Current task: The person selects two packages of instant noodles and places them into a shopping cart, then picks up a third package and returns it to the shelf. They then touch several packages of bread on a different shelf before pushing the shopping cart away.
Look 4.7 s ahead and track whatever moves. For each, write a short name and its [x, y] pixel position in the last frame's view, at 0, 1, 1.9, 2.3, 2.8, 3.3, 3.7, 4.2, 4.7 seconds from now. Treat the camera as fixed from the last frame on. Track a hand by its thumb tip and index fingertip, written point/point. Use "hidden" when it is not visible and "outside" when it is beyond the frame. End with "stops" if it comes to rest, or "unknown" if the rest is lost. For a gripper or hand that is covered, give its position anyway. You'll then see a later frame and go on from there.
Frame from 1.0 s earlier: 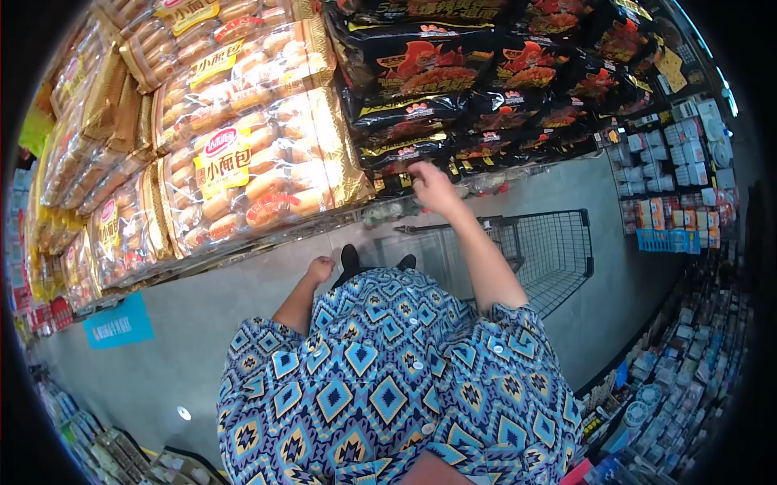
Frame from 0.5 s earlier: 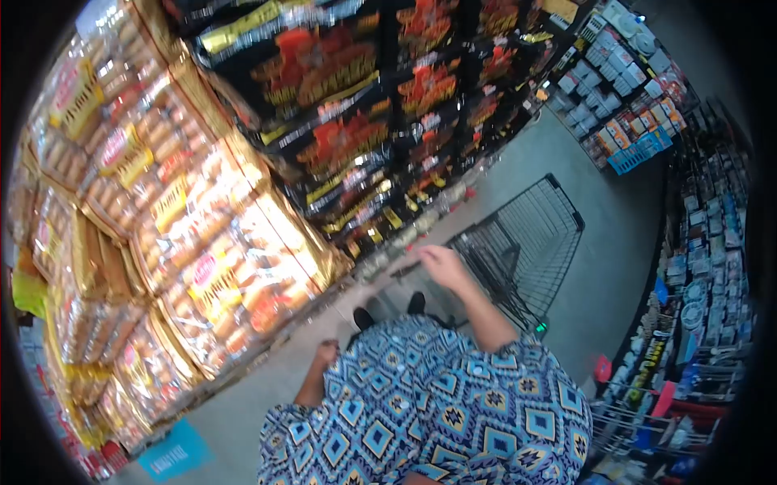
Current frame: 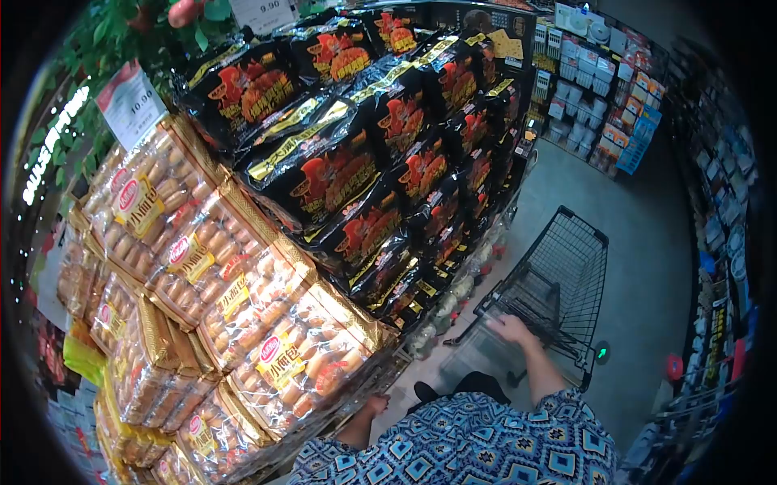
black wire shopping cart: [552, 291] [548, 328] [450, 425] [411, 448] [373, 440] [364, 454] [371, 477] outside outside
left hand: [389, 396]/[388, 401] [415, 447]/[416, 453] outside outside outside outside outside outside outside
right hand: [488, 322]/[496, 326] [471, 393]/[477, 385] [421, 411]/[426, 408] [388, 443]/[390, 443] [370, 448]/[376, 449] [341, 462]/[343, 462] [322, 480]/[330, 478] outside outside/[306, 484]

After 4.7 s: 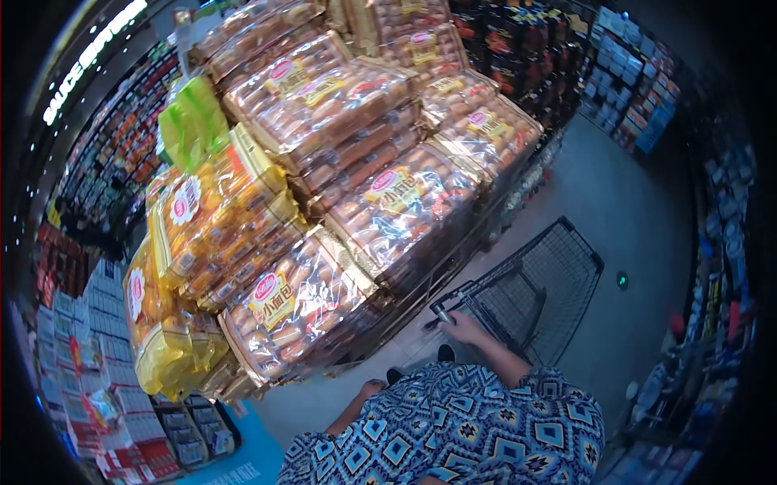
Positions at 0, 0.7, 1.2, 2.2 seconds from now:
black wire shopping cart: [529, 295] [553, 294] [555, 301] [495, 315]
right hand: [440, 327]/[447, 324] [453, 328]/[457, 321] [447, 339]/[453, 332] [403, 330]/[402, 331]

